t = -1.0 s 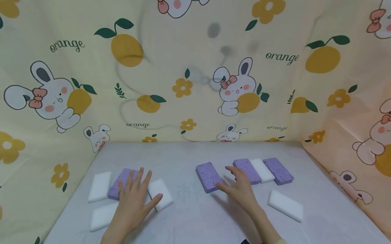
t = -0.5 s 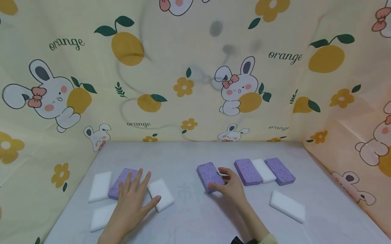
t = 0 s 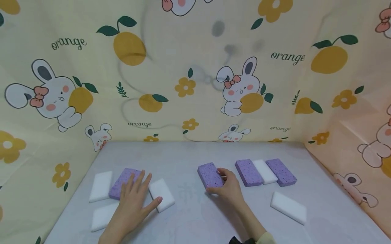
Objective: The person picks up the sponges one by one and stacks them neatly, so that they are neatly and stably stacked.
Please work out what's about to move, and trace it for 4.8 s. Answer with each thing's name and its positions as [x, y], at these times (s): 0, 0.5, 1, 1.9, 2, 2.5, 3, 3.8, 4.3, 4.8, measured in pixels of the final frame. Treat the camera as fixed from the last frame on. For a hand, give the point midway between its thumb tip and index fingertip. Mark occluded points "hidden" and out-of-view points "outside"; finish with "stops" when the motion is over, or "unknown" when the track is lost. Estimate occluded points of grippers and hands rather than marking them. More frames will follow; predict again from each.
purple sponge: [211, 177] [211, 178] [211, 179] [208, 186] [207, 188] [203, 196] stops
right hand: [216, 179] [217, 180] [221, 180] [222, 186] [220, 187] [217, 194] stops

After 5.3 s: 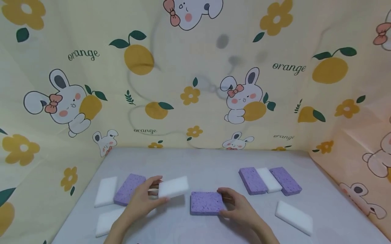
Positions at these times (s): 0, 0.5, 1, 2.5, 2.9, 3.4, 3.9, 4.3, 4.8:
white sponge: [173, 188] [196, 194] [206, 196] stops
left hand: [170, 188] [191, 194] [200, 195] [199, 194] [199, 195] [200, 195] [200, 196] stops
right hand: [222, 200] [223, 200] [223, 200] [223, 200] [223, 200] [223, 200] [223, 200] [222, 200] [242, 194]

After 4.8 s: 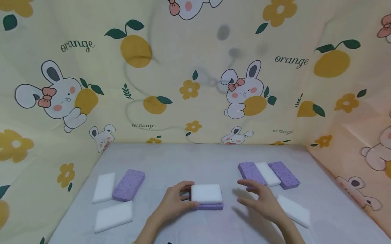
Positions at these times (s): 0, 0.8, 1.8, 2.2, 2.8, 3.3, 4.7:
white sponge: [294, 211] [294, 211] [292, 209] [291, 208] [291, 204] [287, 202] [275, 198]
right hand: [242, 190] [301, 200] [298, 206] [297, 205] [297, 202] [293, 200] [281, 197]

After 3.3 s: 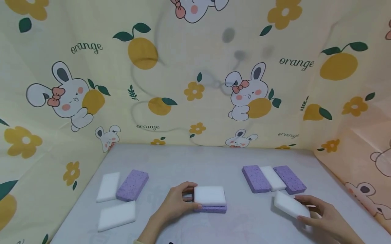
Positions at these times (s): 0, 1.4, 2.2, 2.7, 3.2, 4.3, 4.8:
white sponge: [292, 206] [279, 201] [272, 199] [255, 192] [215, 190] [210, 191] [210, 191]
right hand: [298, 205] [287, 201] [279, 200] [263, 192] [223, 189] [217, 189] [217, 190]

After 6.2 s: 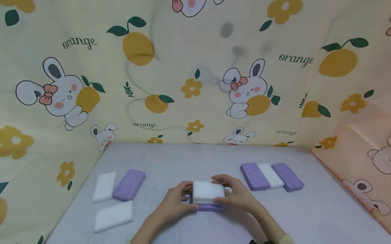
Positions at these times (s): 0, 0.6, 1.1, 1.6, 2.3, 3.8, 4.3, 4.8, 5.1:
white sponge: [114, 216] [114, 216] [114, 216] [115, 216] [115, 216] [118, 210] [120, 207] [134, 201] [138, 200]
left hand: [200, 194] [127, 198] [112, 210] [111, 212] [111, 213] [112, 208] [115, 204] [126, 201] [133, 201]

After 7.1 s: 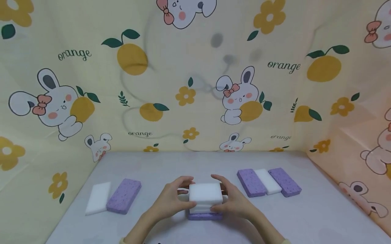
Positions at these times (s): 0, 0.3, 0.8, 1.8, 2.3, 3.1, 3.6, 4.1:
right hand: [215, 190] [214, 191] [214, 192] [213, 195] [213, 196] [228, 178] [240, 176] [253, 179]

